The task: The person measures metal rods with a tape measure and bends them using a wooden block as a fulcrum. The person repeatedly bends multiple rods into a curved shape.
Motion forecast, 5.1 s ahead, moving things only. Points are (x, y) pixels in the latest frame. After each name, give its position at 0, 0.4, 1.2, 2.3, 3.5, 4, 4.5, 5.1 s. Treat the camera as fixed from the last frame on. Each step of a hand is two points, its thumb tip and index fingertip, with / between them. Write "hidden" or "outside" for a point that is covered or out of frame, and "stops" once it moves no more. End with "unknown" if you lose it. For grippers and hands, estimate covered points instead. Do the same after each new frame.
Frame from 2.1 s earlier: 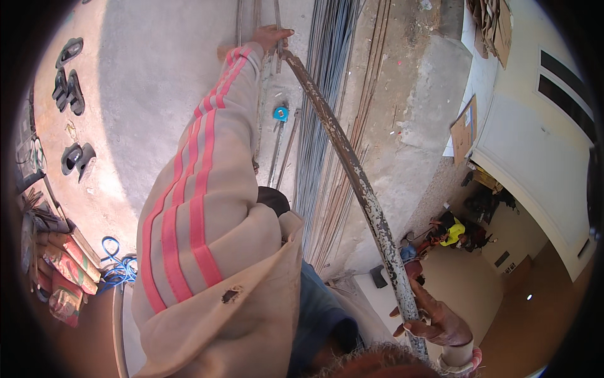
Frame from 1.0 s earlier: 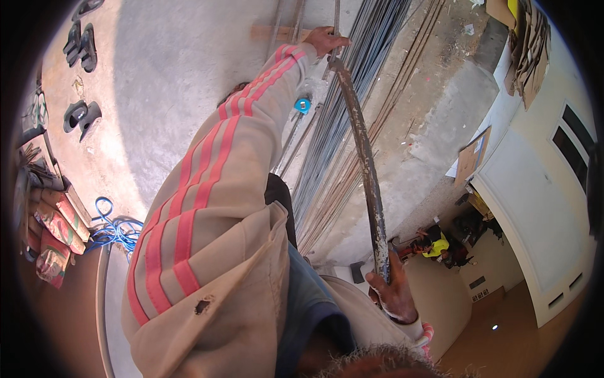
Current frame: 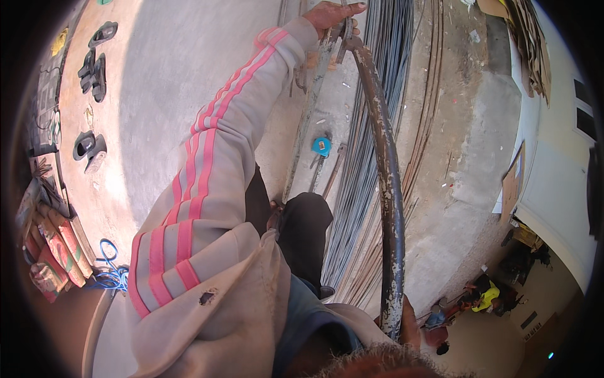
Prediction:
dark rebar bending lever with chipped paint: (387, 165) (346, 149) (330, 171) (311, 180) (250, 150) (224, 155) (254, 158) (352, 176)
light grey rebar bending lever: (308, 113) (309, 87) (307, 119) (303, 120) (285, 138) (271, 134) (294, 137) (294, 110)
steel rebar rod: (343, 8) (344, 1) outside outside outside outside outside outside
left hand: (362, 8)/(355, 20) outside/(353, 6) (346, 8)/(340, 17) (329, 13)/(324, 22) outside/(278, 4) outside/(249, 5) (279, 2)/(282, 14) outside/(296, 9)
right hand: (380, 321)/(389, 297) (337, 283)/(342, 256) (309, 309)/(316, 308) (299, 302)/(309, 307) (263, 240)/(272, 236) (247, 253)/(256, 247) (265, 262)/(271, 263) (327, 219)/(333, 221)

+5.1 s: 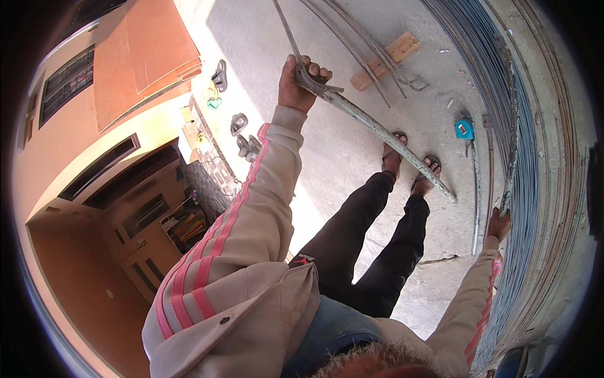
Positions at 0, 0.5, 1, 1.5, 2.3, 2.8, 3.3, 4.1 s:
dark rebar bending lever with chipped paint: (512, 146) (516, 130) (477, 124) stops
light grey rebar bending lever: (382, 132) (383, 129) (379, 126) (388, 103) (411, 188) (434, 204) (424, 193) (392, 173)
steel rebar rod: (288, 30) (287, 20) (289, 23) (278, 23) (383, 20) stops
steel rebar rod: (349, 45) (349, 45) (349, 45) (349, 45) (349, 45) (349, 45) (357, 59) (303, 27)
left hand: (286, 55)/(306, 62) (279, 49)/(304, 58) (285, 45)/(307, 55) (281, 40)/(293, 52) (376, 65)/(382, 71) (369, 83)/(363, 82) (375, 77)/(364, 77) (324, 35)/(336, 38)
right hand: (496, 209)/(506, 208) (507, 187)/(513, 188) (398, 151)/(405, 144) (432, 136)/(437, 131) (421, 216)/(427, 214) (428, 244)/(432, 245) (416, 233)/(422, 236) (402, 224)/(410, 225)

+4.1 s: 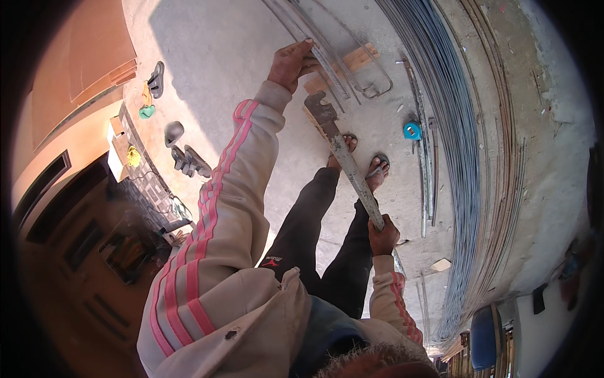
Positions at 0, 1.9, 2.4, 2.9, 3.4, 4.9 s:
light grey rebar bending lever: (354, 175) (336, 107) (346, 116) (354, 132) (345, 136) (349, 137)
steel rebar rod: (297, 30) (221, 13) (296, 23) (289, 18) (275, 18) (271, 35)
left hand: (309, 41)/(317, 45) (255, 15)/(293, 19) (298, 39)/(309, 41) (256, 46)/(281, 47) (246, 48)/(277, 47) (329, 41)/(337, 41)
right hand: (370, 219)/(377, 220) (361, 154)/(370, 158) (364, 146)/(370, 145) (411, 160)/(410, 158) (422, 164)/(429, 159) unknown

